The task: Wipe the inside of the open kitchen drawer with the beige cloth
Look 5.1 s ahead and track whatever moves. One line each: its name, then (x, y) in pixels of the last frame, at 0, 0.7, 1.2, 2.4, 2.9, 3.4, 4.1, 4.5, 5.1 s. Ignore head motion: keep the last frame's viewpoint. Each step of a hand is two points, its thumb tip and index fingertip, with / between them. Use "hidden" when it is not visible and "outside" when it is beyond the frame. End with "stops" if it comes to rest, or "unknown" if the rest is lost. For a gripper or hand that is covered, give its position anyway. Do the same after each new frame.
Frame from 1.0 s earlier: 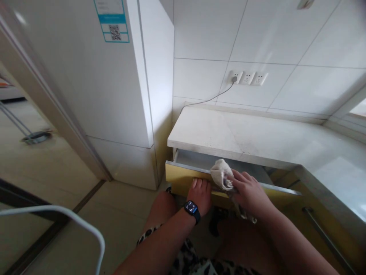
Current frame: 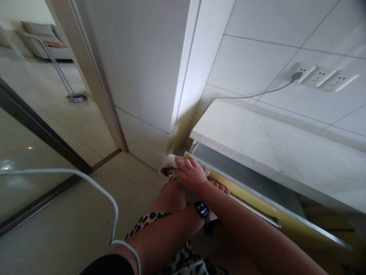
beige cloth: (171, 166) (202, 163) (199, 178) (187, 171) (199, 179) (212, 187) (261, 194) (273, 210) (272, 207)
yellow drawer with metal handle: (243, 197) (254, 200) (254, 200) (249, 197) (248, 192) (247, 190) (255, 195) (251, 190) (251, 187)
left hand: (224, 196)/(226, 193) (211, 222)/(215, 203) unknown
right hand: (178, 175)/(177, 172) (208, 175)/(201, 164) (206, 214)/(199, 194) (236, 195)/(234, 199) (235, 192)/(233, 195) (237, 191)/(236, 194) (247, 220)/(251, 202) (267, 241)/(263, 232) (248, 229)/(244, 223)

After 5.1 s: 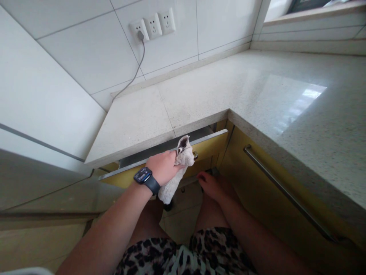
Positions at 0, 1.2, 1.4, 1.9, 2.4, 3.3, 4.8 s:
beige cloth: (178, 165) (193, 171) (211, 156) (239, 152) (177, 161) (144, 194) (93, 212)
yellow drawer with metal handle: (169, 157) (170, 180) (175, 184) stops
left hand: (184, 165)/(176, 158) (210, 159)/(209, 156) (227, 148)/(224, 140) (232, 158)/(237, 144) (176, 177)/(179, 163) (139, 209)/(142, 190) (92, 227)/(90, 203)
right hand: (200, 180)/(196, 179) (189, 222)/(184, 210) (186, 218)/(185, 211) (188, 199)/(188, 200) (188, 200)/(186, 196) (187, 201)/(187, 200) unknown

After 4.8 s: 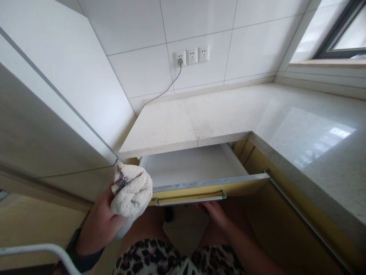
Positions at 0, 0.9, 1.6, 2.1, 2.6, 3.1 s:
beige cloth: (132, 191) (204, 176) (141, 171) (160, 167) (195, 165) (142, 162)
yellow drawer with metal handle: (190, 189) (194, 185) (185, 174) (186, 171) (186, 165) (185, 161)
left hand: (129, 203)/(130, 183) (201, 183)/(197, 168) (143, 173)/(136, 170) (163, 174)/(154, 163) (193, 167)/(201, 161) (145, 165)/(135, 158)

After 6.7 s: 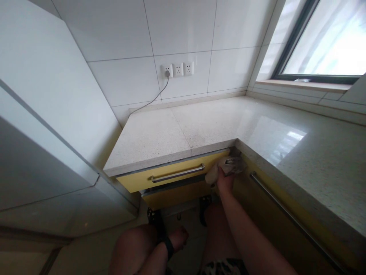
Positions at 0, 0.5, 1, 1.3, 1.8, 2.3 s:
beige cloth: hidden (224, 167) (211, 163) (178, 185) (123, 187) (152, 183)

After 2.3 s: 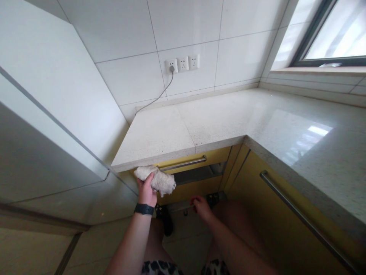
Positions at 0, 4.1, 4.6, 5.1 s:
beige cloth: (157, 180) (167, 139) stops
left hand: (154, 173)/(144, 169) outside/(193, 274) (192, 274)/(193, 274) (191, 274)/outside
right hand: (192, 201)/(191, 201) outside outside outside

